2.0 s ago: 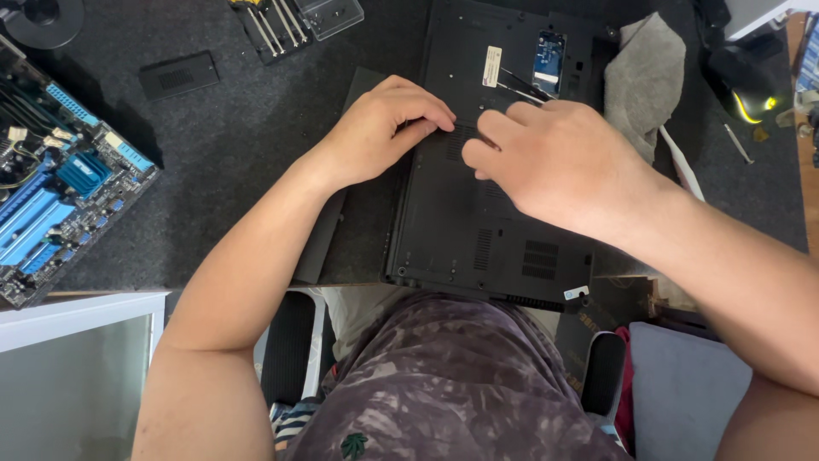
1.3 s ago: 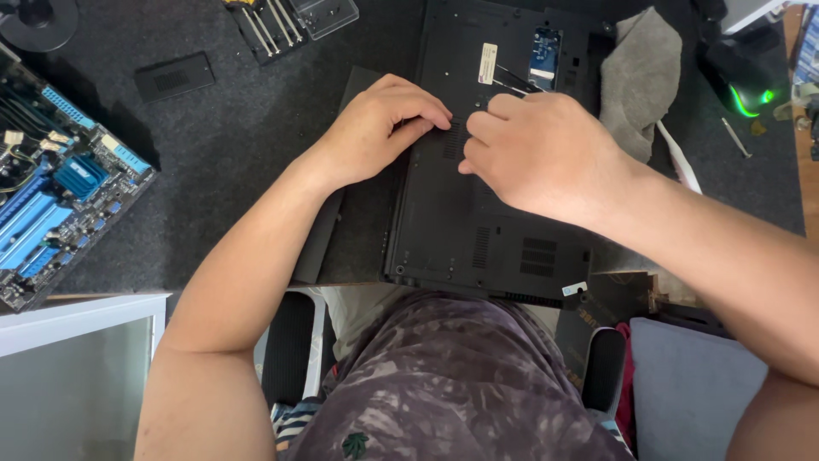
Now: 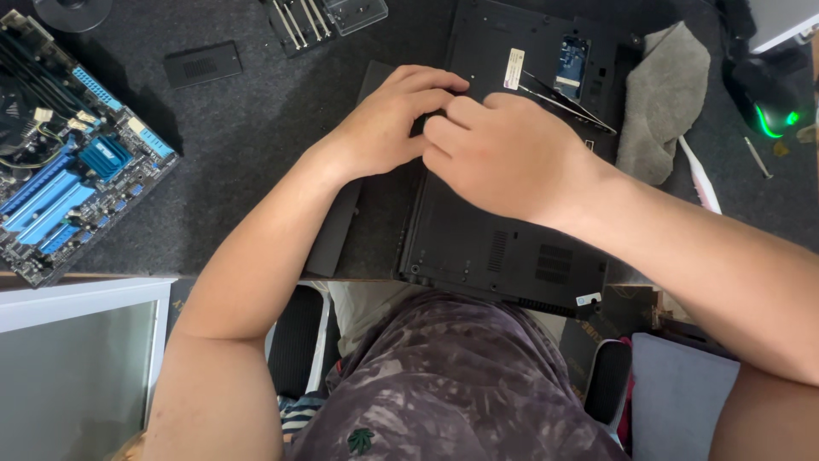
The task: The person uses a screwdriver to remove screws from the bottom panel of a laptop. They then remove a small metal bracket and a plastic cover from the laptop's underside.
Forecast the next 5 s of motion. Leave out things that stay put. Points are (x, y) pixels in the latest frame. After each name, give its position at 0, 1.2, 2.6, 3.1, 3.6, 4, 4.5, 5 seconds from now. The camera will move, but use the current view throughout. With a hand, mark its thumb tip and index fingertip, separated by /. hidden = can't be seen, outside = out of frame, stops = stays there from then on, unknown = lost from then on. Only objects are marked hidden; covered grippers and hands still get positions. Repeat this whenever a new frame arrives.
left hand: (440, 133)/(464, 115) (449, 130)/(469, 104) (466, 189)/(474, 88) stops
right hand: (453, 143)/(456, 157) (441, 142)/(439, 144) (498, 261)/(506, 255) (494, 264)/(508, 269) (493, 263)/(510, 272) (500, 254)/(508, 278) (500, 248)/(501, 272) (506, 265)/(506, 282)

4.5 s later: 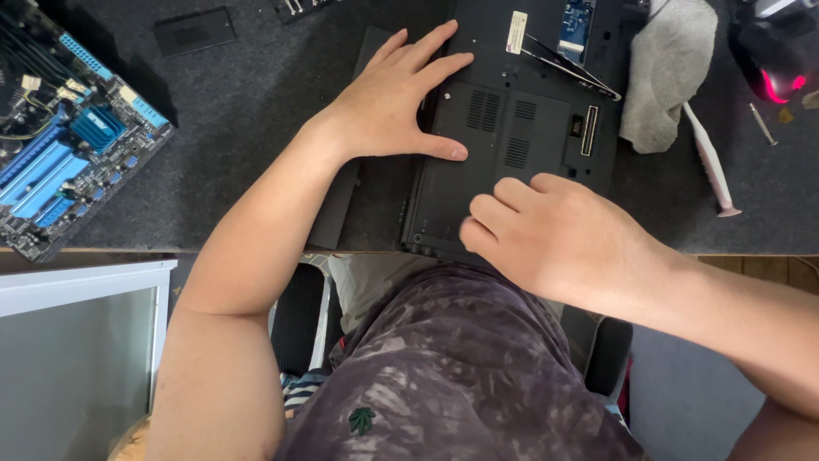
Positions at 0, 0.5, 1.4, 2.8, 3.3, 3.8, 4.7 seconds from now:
right hand: (501, 211)/(502, 235) (507, 230)/(507, 248) (460, 226)/(502, 228) (443, 208)/(424, 223) (448, 209)/(458, 217) (435, 213)/(444, 214) (428, 220)/(444, 225)

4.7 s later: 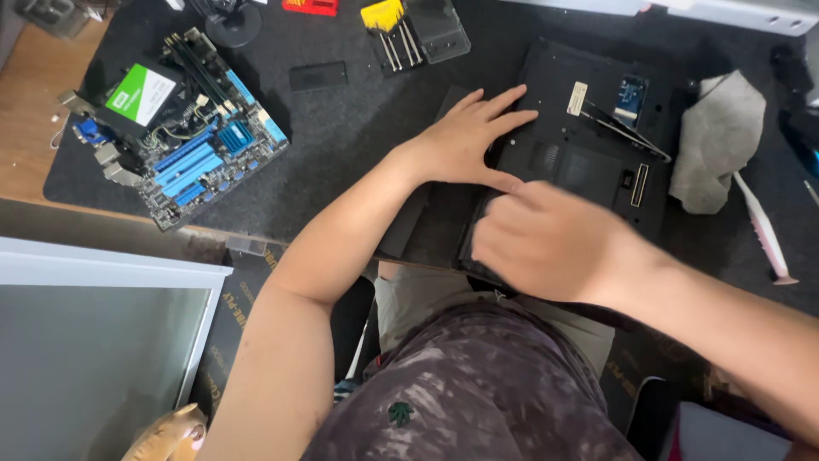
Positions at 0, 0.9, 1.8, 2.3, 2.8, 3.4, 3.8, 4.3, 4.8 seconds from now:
black laptop: (573, 172) (573, 172) (573, 172) (555, 189) (539, 183) (539, 187) (541, 186) (541, 187) (528, 187)
small silver precision screwdriver: hidden (645, 84) (680, 60) (701, 129) (699, 200) (627, 237) (639, 212) (627, 212) (627, 213)
dark metal tweezers: (627, 132) (627, 132) (627, 132) (627, 132) (627, 132) (644, 192) (648, 182) (659, 173) (652, 177)
left hand: (522, 191)/(536, 114) (516, 111)/(528, 106) (490, 196)/(486, 153) (465, 259)/(446, 192) (477, 243)/(457, 181) (460, 235)/(444, 182) (461, 239)/(442, 182) (475, 266)/(444, 185) (484, 284)/(467, 202)
right hand: (489, 236)/(501, 244) (656, 88)/(648, 91) (686, 73)/(673, 90) (710, 139)/(713, 163) (706, 213)/(700, 232) (632, 243)/(631, 249) (640, 218)/(633, 223) (625, 213)/(629, 218) (627, 214)/(635, 212)

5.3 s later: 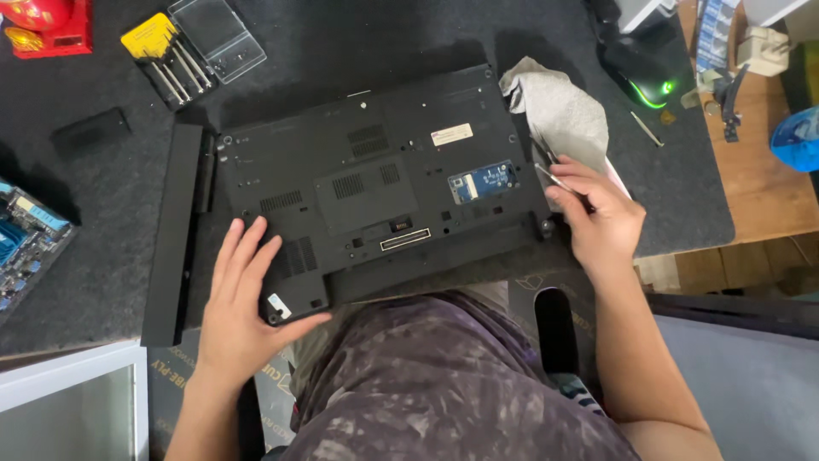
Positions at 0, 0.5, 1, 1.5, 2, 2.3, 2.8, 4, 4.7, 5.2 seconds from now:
small silver precision screwdriver: (555, 179) (583, 168) (576, 161) (577, 161) (572, 162) (574, 164) (540, 174) (543, 203) stops
dark metal tweezers: (548, 155) (567, 149) (554, 150) stops
small black vented plastic cover: (91, 133) (91, 133) (91, 133) (85, 132) (45, 130) outside (149, 115) (489, 179) (499, 190) (478, 173)
left hand: (326, 317)/(277, 240) (302, 307)/(262, 232) (297, 312)/(255, 245) (95, 160)/(61, 114) (54, 133)/(57, 119) outside (135, 124)/(122, 112) (448, 182)/(458, 162) (485, 181)/(488, 161) (465, 165)/(466, 154)
right hand: (552, 184)/(555, 184) (585, 174)/(583, 165) (575, 161)/(580, 155) (575, 164)/(582, 154) (572, 163)/(579, 157) (570, 162)/(577, 156) (548, 174)/(554, 173) (518, 186)/(522, 141) (486, 158)/(475, 146) (484, 176)/(480, 148)

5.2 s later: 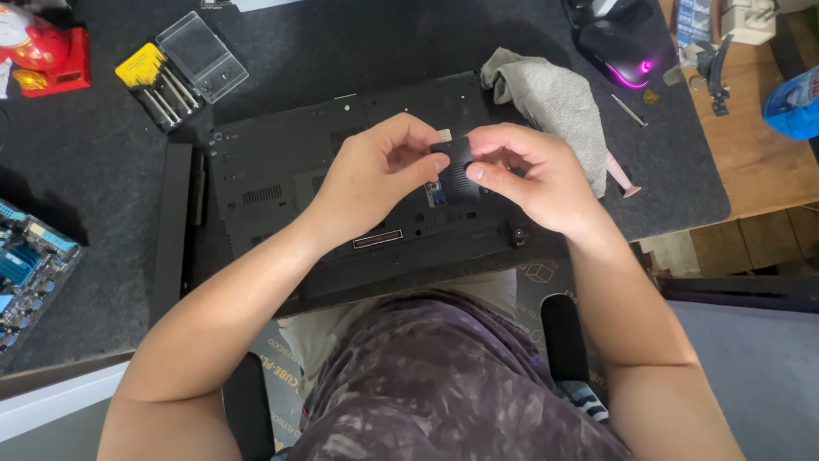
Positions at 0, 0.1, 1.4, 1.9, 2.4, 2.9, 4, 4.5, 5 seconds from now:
dark metal tweezers: (544, 139) (544, 139) (544, 139) (544, 139) (544, 139) (544, 139) (544, 139) (544, 139) (553, 158)
small black vented plastic cover: (458, 169) (458, 171) (461, 167) (453, 175) (450, 186) stops
left hand: (443, 162)/(444, 151) (444, 162)/(445, 151) (453, 189)/(458, 125) (448, 193)/(427, 162) (453, 205)/(435, 178) (450, 204)/(433, 177) (519, 253)/(479, 181) (502, 251)/(475, 191) (395, 313)/(385, 284)
right hand: (465, 171)/(459, 145) (466, 170)/(461, 142) (468, 152)/(463, 126) (490, 130)/(490, 109) (573, 149)/(575, 144) (572, 149)/(572, 146) (564, 149)/(565, 147) (566, 150)/(567, 147) (545, 158)/(547, 156)

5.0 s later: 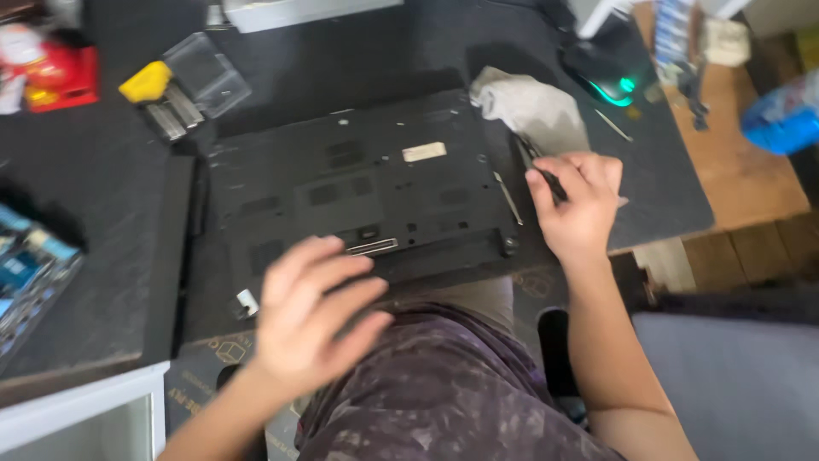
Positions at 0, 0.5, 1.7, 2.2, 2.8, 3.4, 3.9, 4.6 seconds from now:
dark metal tweezers: (543, 169) (537, 156) stops
left hand: (387, 313)/(377, 285) (151, 90)/(156, 88) (216, 86)/(217, 86) (420, 198)/(416, 194) (423, 196)/(422, 193) (419, 201)/(417, 196) (421, 203)/(418, 197) (413, 198)/(414, 194)
right hand: (534, 168)/(536, 167) (527, 164)/(541, 146) (526, 165)/(543, 145) (519, 167)/(541, 143) (519, 167)/(539, 146) (521, 166)/(540, 145) (520, 164)/(540, 144) (513, 196)/(510, 191)

